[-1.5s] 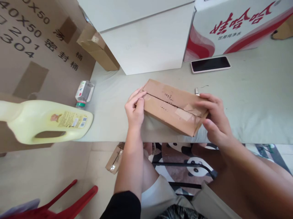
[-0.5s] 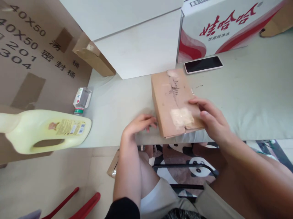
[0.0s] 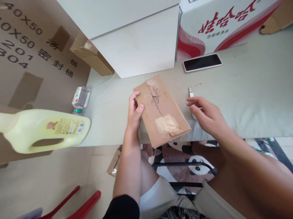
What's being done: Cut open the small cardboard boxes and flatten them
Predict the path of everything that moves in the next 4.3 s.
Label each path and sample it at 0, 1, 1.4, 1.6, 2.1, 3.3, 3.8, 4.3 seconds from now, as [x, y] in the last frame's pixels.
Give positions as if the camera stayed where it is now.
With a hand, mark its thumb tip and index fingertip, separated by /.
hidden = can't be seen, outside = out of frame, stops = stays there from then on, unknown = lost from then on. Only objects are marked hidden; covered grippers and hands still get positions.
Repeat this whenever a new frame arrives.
white utility knife: [192, 100] [222, 127] [216, 136] [210, 134] [218, 135] hidden hidden [204, 105]
right hand: [189, 108]/[184, 101] [217, 131]/[199, 127] [190, 127]/[182, 127] [188, 126]/[180, 127] [187, 123]/[182, 130] unknown

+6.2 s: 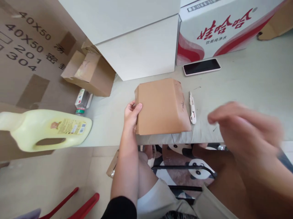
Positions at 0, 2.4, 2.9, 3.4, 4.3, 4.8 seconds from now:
small brown cardboard box: [161, 107] [162, 103] [188, 82] [255, 32] stops
small brown cardboard box: [91, 74] [91, 74] [91, 74] [91, 74] [91, 74] [82, 97]
left hand: [142, 103]/[137, 103] [114, 101]/[125, 99] [114, 104]/[123, 103] [113, 103]/[123, 102] [93, 118]/[95, 118] [85, 127]/[88, 128]
right hand: [229, 131]/[216, 131] [197, 108]/[199, 113] unknown

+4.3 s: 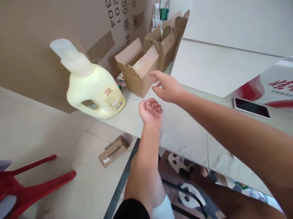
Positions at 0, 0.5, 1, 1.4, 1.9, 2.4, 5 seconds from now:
small brown cardboard box: [139, 69] [156, 76] [225, 140] [228, 136] [221, 142] [220, 105] hidden
white utility knife: [244, 140] [244, 140] [244, 140] [244, 140] [244, 140] [244, 140] [271, 168]
left hand: [145, 100]/[152, 102] [135, 105]/[140, 108] [182, 97]/[196, 105] [216, 107]/[208, 104] [220, 112]/[216, 112] unknown
right hand: [156, 88]/[150, 76] [172, 84]/[170, 90] [279, 151]/[270, 144] [267, 155]/outside [282, 165]/[264, 155] [258, 160]/[240, 138] [269, 161]/[264, 159]

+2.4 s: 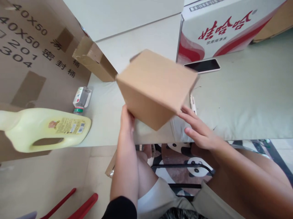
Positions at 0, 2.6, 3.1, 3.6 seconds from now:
small brown cardboard box: [156, 88] hidden hidden [153, 106]
white utility knife: [193, 105] [193, 130] [197, 130] [221, 105]
right hand: [184, 128]/[172, 113] [182, 128]/[179, 127] [183, 125]/[181, 128] [214, 101]/[204, 99]

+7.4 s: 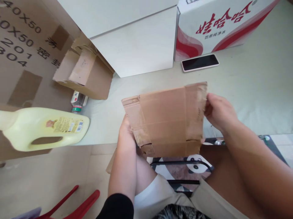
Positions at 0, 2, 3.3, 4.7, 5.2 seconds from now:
small brown cardboard box: [166, 120] [253, 16] stops
small brown cardboard box: [85, 73] [85, 73] [85, 73] [155, 108] [166, 100]
left hand: [141, 104]/[145, 109] [133, 97]/[137, 100] [101, 111]/[102, 114] [88, 109]/[95, 102] [122, 101]/[133, 102]

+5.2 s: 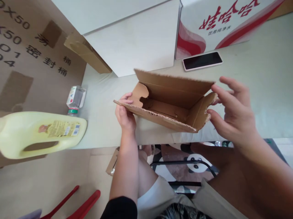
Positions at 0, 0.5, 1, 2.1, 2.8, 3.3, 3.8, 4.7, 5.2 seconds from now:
small brown cardboard box: [167, 102] [167, 102] [161, 111] [149, 89] [160, 109] [163, 106] [164, 103] stops
white utility knife: [186, 106] [186, 106] [186, 106] [186, 106] [186, 106] [195, 99] [224, 131] [211, 141] [203, 136]
left hand: [120, 105]/[132, 104] [112, 108]/[130, 109] [126, 104]/[124, 97] [126, 103]/[136, 107] [141, 108]/[142, 98] [142, 104]/[142, 95] [143, 101]/[142, 93] stops
right hand: [204, 111]/[216, 85] [193, 112]/[210, 79] [192, 122]/[181, 112] [174, 142]/[163, 119] [185, 117]/[180, 106] [195, 110]/[194, 111] [221, 140]/[212, 142] [201, 134]/[190, 133] [195, 132]/[186, 130]

